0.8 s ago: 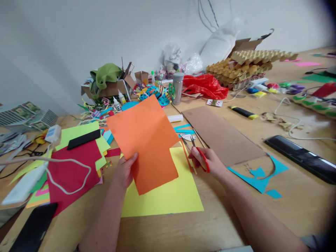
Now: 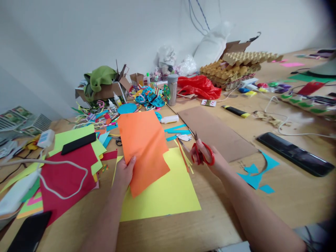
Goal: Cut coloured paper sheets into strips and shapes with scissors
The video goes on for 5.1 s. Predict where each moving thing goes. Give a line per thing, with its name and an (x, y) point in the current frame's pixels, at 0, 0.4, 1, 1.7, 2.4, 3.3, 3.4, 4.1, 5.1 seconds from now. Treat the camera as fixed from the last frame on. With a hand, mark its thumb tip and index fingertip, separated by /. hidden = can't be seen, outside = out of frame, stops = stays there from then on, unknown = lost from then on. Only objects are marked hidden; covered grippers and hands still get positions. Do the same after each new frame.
orange paper sheet: (143, 148) (146, 149) (149, 151) (149, 148) (153, 160) (162, 187) (162, 186) (162, 171) (159, 168)
red-handled scissors: (200, 149) (200, 147) (191, 153) (192, 153) (192, 157) (192, 154) (192, 154) (196, 150) (193, 153)
left hand: (138, 156)/(136, 154) (138, 156)/(136, 153) (140, 157)/(140, 154) (143, 162)/(139, 151) (138, 158)/(137, 153) (141, 159)/(140, 149) (141, 158)/(139, 147) (141, 160)/(143, 157) (143, 158)/(144, 154)
right hand: (197, 141)/(194, 157) (195, 141)/(192, 157) (180, 153)/(186, 159) (181, 154)/(186, 158) (183, 162)/(190, 164) (182, 158)/(192, 162) (181, 159)/(193, 162) (185, 151)/(195, 156) (181, 154)/(189, 158)

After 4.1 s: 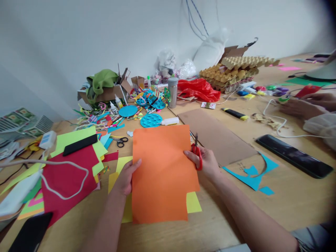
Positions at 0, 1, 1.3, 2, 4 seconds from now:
orange paper sheet: (162, 172) (159, 169) (159, 166) (157, 159) (141, 147)
red-handled scissors: (196, 151) (193, 154) (194, 154) (195, 152) (190, 163)
left hand: (142, 161)/(144, 158) (144, 159)/(145, 155) (141, 157)/(142, 156) (144, 162)/(145, 157) (130, 154)/(128, 149)
right hand: (185, 153)/(195, 158) (181, 155)/(190, 159) (183, 154)/(189, 158) (185, 153)/(189, 156) (179, 162)/(184, 174)

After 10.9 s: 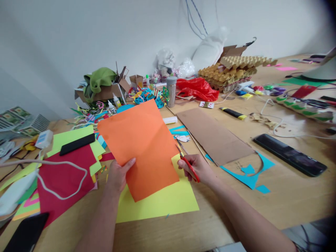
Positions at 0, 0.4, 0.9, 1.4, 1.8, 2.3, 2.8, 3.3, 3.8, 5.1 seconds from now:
right hand: (176, 164)/(185, 171) (176, 161)/(182, 171) (176, 161)/(182, 171) (177, 162)/(182, 171) (178, 162)/(181, 172) (176, 162)/(184, 171) (176, 159)/(182, 170) (177, 158)/(181, 170) (178, 157)/(181, 170) (177, 160)/(184, 170)

